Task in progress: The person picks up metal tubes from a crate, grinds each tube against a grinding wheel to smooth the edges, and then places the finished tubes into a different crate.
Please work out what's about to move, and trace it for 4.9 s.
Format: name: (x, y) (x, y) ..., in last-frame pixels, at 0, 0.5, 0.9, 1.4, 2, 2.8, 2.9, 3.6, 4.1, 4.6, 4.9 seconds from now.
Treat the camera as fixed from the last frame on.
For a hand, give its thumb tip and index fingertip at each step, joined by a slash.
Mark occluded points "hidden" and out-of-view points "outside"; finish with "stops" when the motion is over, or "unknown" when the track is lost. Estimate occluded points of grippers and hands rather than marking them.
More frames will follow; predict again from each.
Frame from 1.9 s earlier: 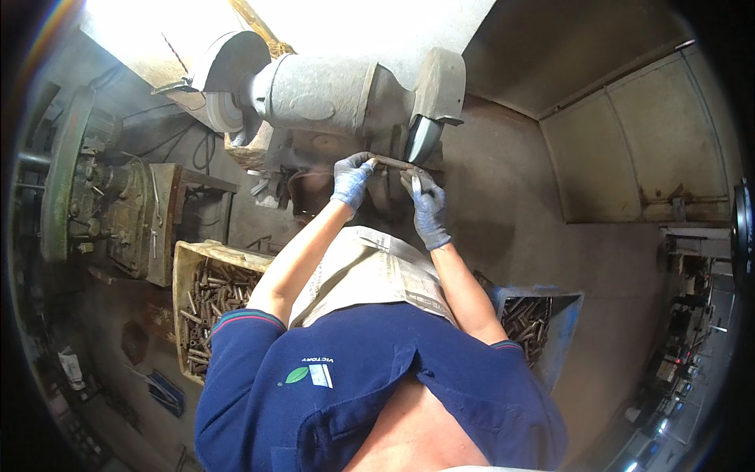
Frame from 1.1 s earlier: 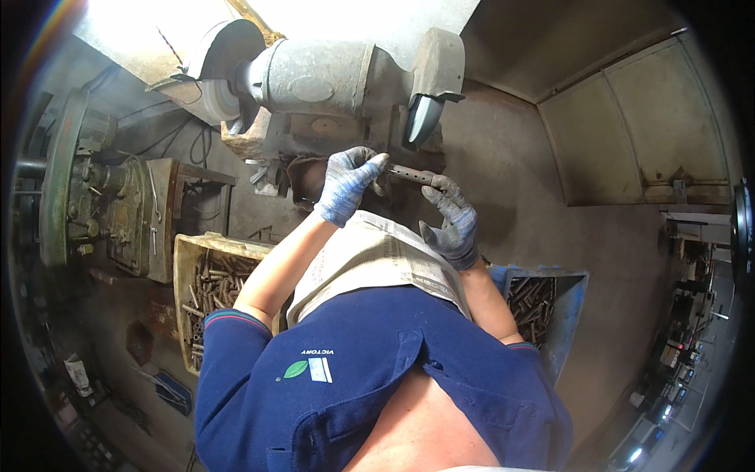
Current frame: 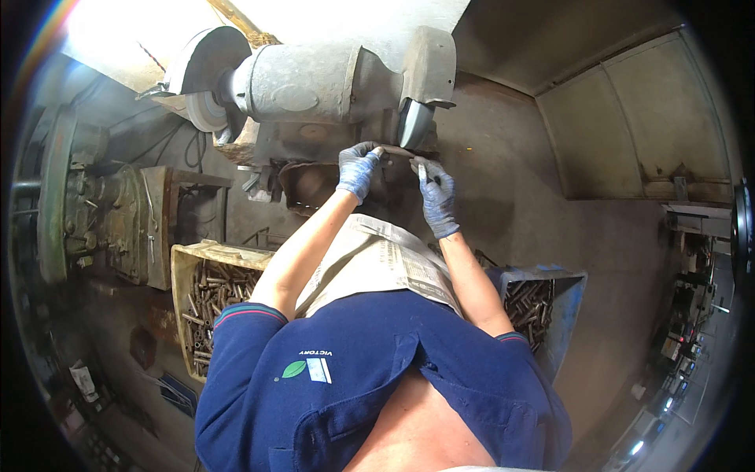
dark metal tube: (399, 151) (413, 153) (386, 146) (445, 190) hidden hidden hidden hidden hidden hidden hidden
rusty brown metal tube: hidden hidden hidden hidden hidden hidden (211, 342) (324, 200) (405, 188) (405, 177) (410, 166)
left hand: (383, 148)/(386, 149) (394, 147)/(398, 149) (367, 141)/(369, 142) (414, 184)/(417, 177) (332, 204)/(336, 203) (218, 348)/(217, 350) (221, 347)/(219, 349) (302, 207)/(308, 196) (382, 186)/(387, 179) (382, 175)/(384, 170) (389, 166)/(392, 163)
right hand: (420, 168)/(416, 161) (430, 166)/(424, 165) (407, 161)/(401, 155) (450, 229)/(462, 208) (522, 276)/(525, 270) (404, 210)/(400, 202) (407, 209)/(404, 202) (353, 228)/(347, 202) (423, 210)/(417, 198) (424, 204)/(422, 189) (430, 186)/(425, 177)

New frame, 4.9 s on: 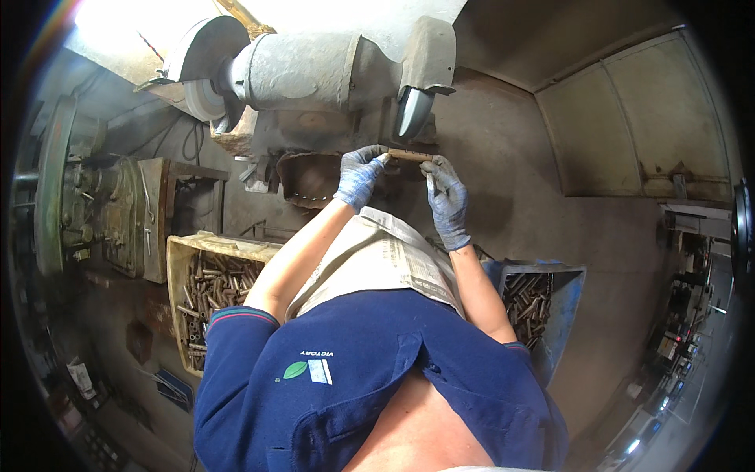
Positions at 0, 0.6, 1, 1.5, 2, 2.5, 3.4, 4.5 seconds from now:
rusty brown metal tube: (409, 155) (417, 145) (387, 138) (408, 143) (386, 139) (398, 159) (405, 151) (414, 144)
left hand: (388, 155)/(391, 152) (401, 141)/(404, 140) (372, 136)/(374, 135) (392, 137)/(395, 138) (366, 136)/(370, 135) (369, 162)/(374, 153) (379, 151)/(381, 147) (394, 136)/(398, 140)
right hand: (429, 175)/(425, 166) (438, 158)/(433, 154) (411, 151)/(404, 148) (429, 152)/(423, 153) (404, 162)/(404, 150) (412, 200)/(418, 175) (424, 179)/(424, 161) (430, 158)/(425, 154)

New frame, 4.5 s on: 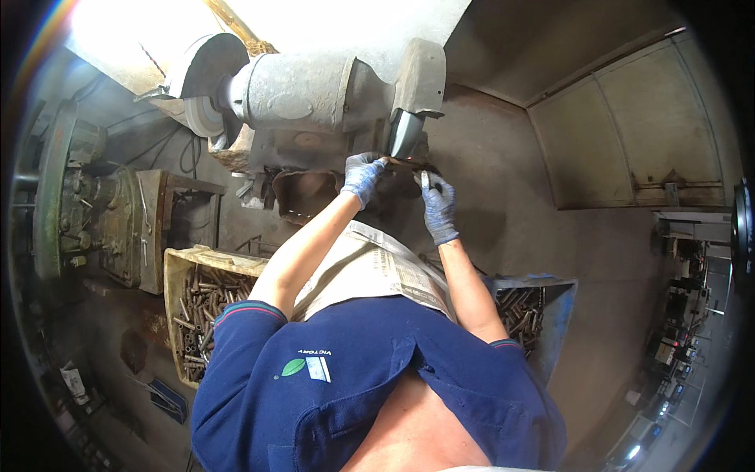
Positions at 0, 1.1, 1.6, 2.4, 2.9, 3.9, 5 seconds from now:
rusty brown metal tube: (407, 164) (498, 255) hidden hidden hidden hidden hidden
dark gray metal tube: hidden hidden hidden hidden (190, 338) (329, 231) (371, 202)
left hand: (387, 157)/(391, 160) (385, 204)/(384, 195) (346, 211)/(347, 209) (205, 354)/(201, 349) (193, 336)/(191, 332) (342, 197)/(356, 195) (353, 212)/(352, 202)
right hand: (422, 178)/(418, 174) (486, 289)/(502, 275) (485, 279)/(494, 273) (383, 220)/(379, 217) (390, 223)/(387, 219) (343, 250)/(340, 233) (416, 197)/(396, 203)

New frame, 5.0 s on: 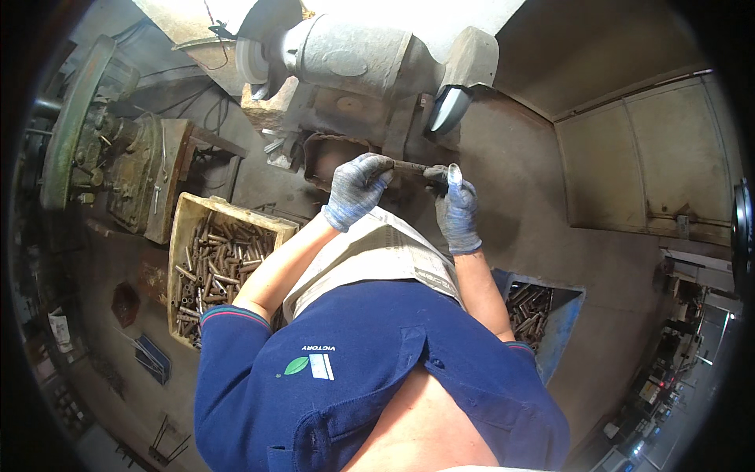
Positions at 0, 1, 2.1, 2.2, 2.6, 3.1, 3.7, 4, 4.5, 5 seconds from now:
dark gray metal tube: (408, 168) (436, 149) (429, 139) (440, 146) (422, 135) (418, 139) (429, 145) (438, 142) (424, 136) (411, 141)
left hand: (390, 174)/(390, 164) (415, 146)/(418, 144) (415, 134)/(418, 135) (423, 137)/(426, 137) (406, 129)/(409, 129) (394, 139)/(398, 135) (401, 145)/(405, 141) (421, 138)/(423, 140) (410, 130)/(413, 131) (388, 133)/(391, 135)
right hand: (453, 170)/(431, 173) (454, 172)/(450, 160) (450, 153)/(443, 150) (458, 155)/(450, 155) (445, 148)/(436, 147) (435, 169)/(434, 153) (442, 177)/(447, 159) (458, 165)/(453, 157) (452, 149)/(441, 147) (422, 175)/(429, 155)

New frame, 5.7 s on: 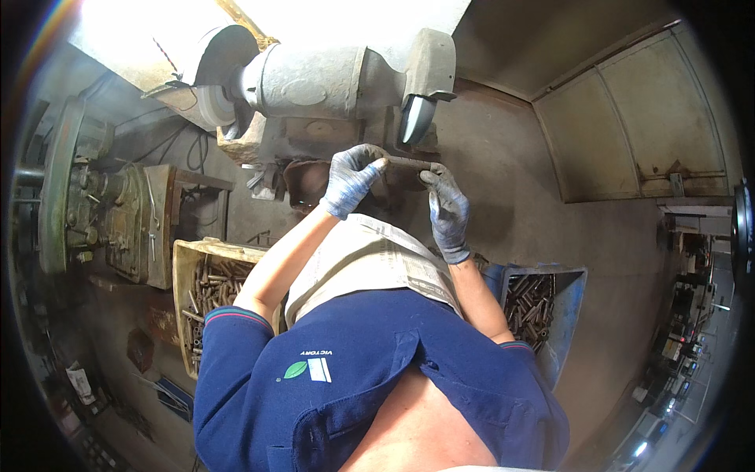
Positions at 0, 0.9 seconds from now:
dark gray metal tube: (408, 163) (401, 148)
left hand: (384, 162)/(385, 160) (387, 144)/(390, 146)
right hand: (429, 190)/(424, 176) (424, 162)/(419, 157)

